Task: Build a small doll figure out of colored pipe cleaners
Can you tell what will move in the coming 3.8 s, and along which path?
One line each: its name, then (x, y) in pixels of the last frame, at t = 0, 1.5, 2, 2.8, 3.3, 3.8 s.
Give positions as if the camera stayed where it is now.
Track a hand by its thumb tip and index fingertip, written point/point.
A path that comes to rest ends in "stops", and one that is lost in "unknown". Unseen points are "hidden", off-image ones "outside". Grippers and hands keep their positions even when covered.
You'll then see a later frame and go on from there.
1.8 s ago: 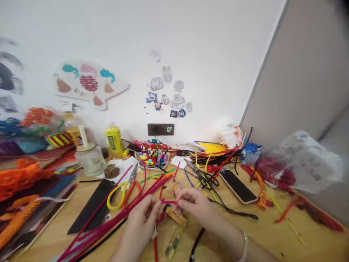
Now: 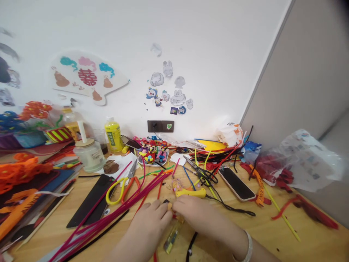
short magenta pipe cleaner piece: (173, 211) (170, 207) (170, 206) (170, 202) (170, 205) (173, 212)
left hand: (162, 217)/(168, 221) (167, 210)/(169, 221) (167, 208)/(171, 211) (165, 204)/(168, 210) (165, 207)/(169, 208) (169, 218)/(173, 220)
right hand: (177, 211)/(176, 219) (172, 207)/(174, 215) (170, 202)/(172, 206) (172, 205)/(171, 211) (172, 201)/(174, 210) (175, 214)/(177, 222)

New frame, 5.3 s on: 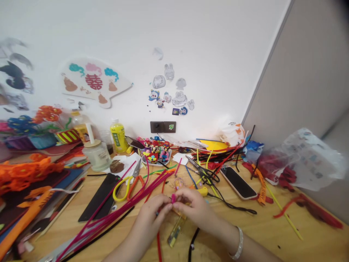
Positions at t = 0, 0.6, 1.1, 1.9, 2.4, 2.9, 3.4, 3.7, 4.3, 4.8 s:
short magenta pipe cleaner piece: (173, 198) (170, 199) (153, 199) (155, 192) (155, 189) (157, 191) (156, 191) (157, 191) (151, 186) (147, 185)
yellow hot glue gun: (198, 191) (198, 191) (185, 191) (197, 174) (192, 180) (192, 182) (191, 182) (191, 182) (183, 191) (200, 192)
left hand: (171, 204)/(174, 210) (167, 196)/(166, 207) (154, 194)/(151, 202) (157, 189)/(152, 198) (155, 184)/(151, 196) (158, 185)/(153, 197) (158, 186)/(154, 198) (159, 185)/(154, 198) (151, 179)/(148, 193) (148, 178)/(145, 191)
right hand: (172, 205)/(172, 206) (175, 198)/(174, 198) (192, 193)/(186, 184) (195, 177)/(192, 178) (193, 182)/(191, 190) (193, 183)/(192, 195) (193, 184)/(193, 195) (193, 183)/(193, 194) (185, 202)/(182, 184) (156, 230)/(154, 211)

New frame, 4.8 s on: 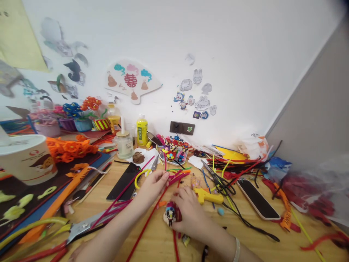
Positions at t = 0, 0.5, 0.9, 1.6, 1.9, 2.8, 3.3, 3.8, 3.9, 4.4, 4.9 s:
short magenta pipe cleaner piece: (170, 179) (177, 182) (178, 184) (180, 187) (180, 188) (181, 189) (180, 191) (182, 189) (182, 189) (181, 191) (185, 181)
small pipe cleaner doll: (171, 213) (188, 193) (188, 193) (187, 194) (187, 195) (186, 197) (186, 199) (188, 196) (188, 196) (187, 198) (191, 189)
left hand: (171, 172)/(167, 184) (175, 179)/(173, 187) (176, 180)/(173, 189) (178, 182)/(175, 191) (178, 183)/(176, 193) (178, 185)/(175, 195) (178, 186)/(176, 196) (177, 183)/(180, 186) (178, 184)/(181, 185) (177, 186)/(181, 185) (184, 188)/(185, 185)
right hand: (172, 224)/(170, 205) (195, 200)/(186, 183) (194, 199)/(186, 183) (193, 201)/(186, 184) (193, 201)/(187, 184) (193, 203)/(186, 187) (192, 203)/(185, 189) (193, 200)/(187, 187) (193, 201)/(187, 187) (191, 203)/(186, 189) (195, 196)/(191, 181)

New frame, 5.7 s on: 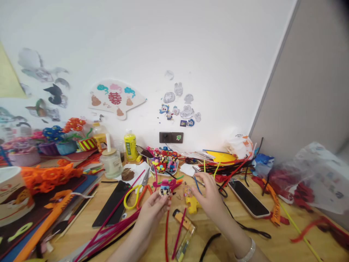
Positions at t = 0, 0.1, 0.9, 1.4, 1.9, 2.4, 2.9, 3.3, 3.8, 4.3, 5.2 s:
short magenta pipe cleaner piece: (158, 185) (154, 187) (160, 179) (172, 182) (175, 188) (182, 202) (183, 204) (182, 204) (180, 190) stops
small pipe cleaner doll: (165, 191) (162, 191) (162, 188) (165, 191) (167, 196) (175, 204) (176, 203) (175, 202) (170, 196) stops
translucent yellow lighter: (184, 247) (184, 247) (184, 232) (189, 196) (190, 193) (192, 193) (192, 194) (192, 193) (191, 189) (188, 196) (187, 196)
left hand: (169, 195)/(168, 193) (168, 195)/(165, 193) (167, 191)/(163, 188) (165, 193)/(165, 186) (164, 195)/(166, 188) (172, 205)/(175, 195) (172, 204)/(174, 195) (171, 203)/(173, 195) (166, 196)/(169, 189) (167, 198)/(170, 190) (168, 200)/(170, 191)
right hand: (195, 186)/(194, 177) (196, 186)/(194, 182) (189, 238)/(183, 228) (188, 191)/(187, 188) (190, 189)/(190, 187) (184, 197)/(185, 197) (183, 196)/(186, 198) (184, 195)/(185, 198) (192, 188)/(188, 191) (190, 193)/(196, 205) (187, 193)/(193, 205)

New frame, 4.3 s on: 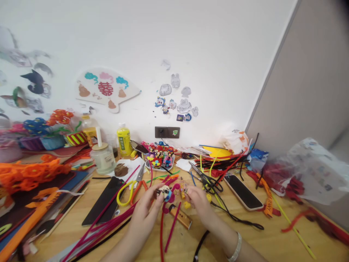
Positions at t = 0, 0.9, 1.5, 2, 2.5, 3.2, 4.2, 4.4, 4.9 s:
short magenta pipe cleaner piece: (176, 187) (176, 186) (177, 189) (177, 190) (177, 189) (177, 189) (159, 178) (158, 178) (160, 180)
translucent yellow lighter: (184, 192) (183, 192) (183, 192) (183, 191) (183, 194) (183, 194) (189, 187) (187, 187) (186, 190)
left hand: (162, 194)/(165, 186) (163, 196)/(165, 187) (165, 198)/(168, 188) (166, 200)/(168, 190) (166, 200)/(169, 189) (166, 201)/(169, 189) (166, 194)/(160, 187) stops
right hand: (186, 189)/(191, 200) (183, 189)/(189, 201) (184, 188)/(187, 200) (182, 193)/(182, 199) (180, 197)/(183, 203) (184, 191)/(186, 197) (186, 184)/(189, 194) (185, 186)/(185, 193) (183, 188)/(185, 197)

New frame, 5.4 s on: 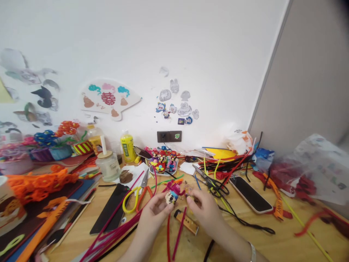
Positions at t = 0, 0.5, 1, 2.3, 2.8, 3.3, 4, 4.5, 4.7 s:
short magenta pipe cleaner piece: (170, 185) (174, 189) (173, 188) (174, 188) (174, 188) (175, 188) (163, 188) (160, 186) (160, 186)
translucent yellow lighter: (189, 196) (187, 197) (187, 197) (187, 201) (188, 201) (189, 200) (198, 193) (204, 225) (209, 234)
right hand: (189, 197)/(190, 205) (187, 198)/(189, 206) (186, 199)/(187, 205) (186, 203)/(188, 207) (187, 202)/(188, 205) (188, 201)/(189, 202) (195, 193)/(197, 196) (214, 216)/(206, 217) (217, 224)/(207, 221)

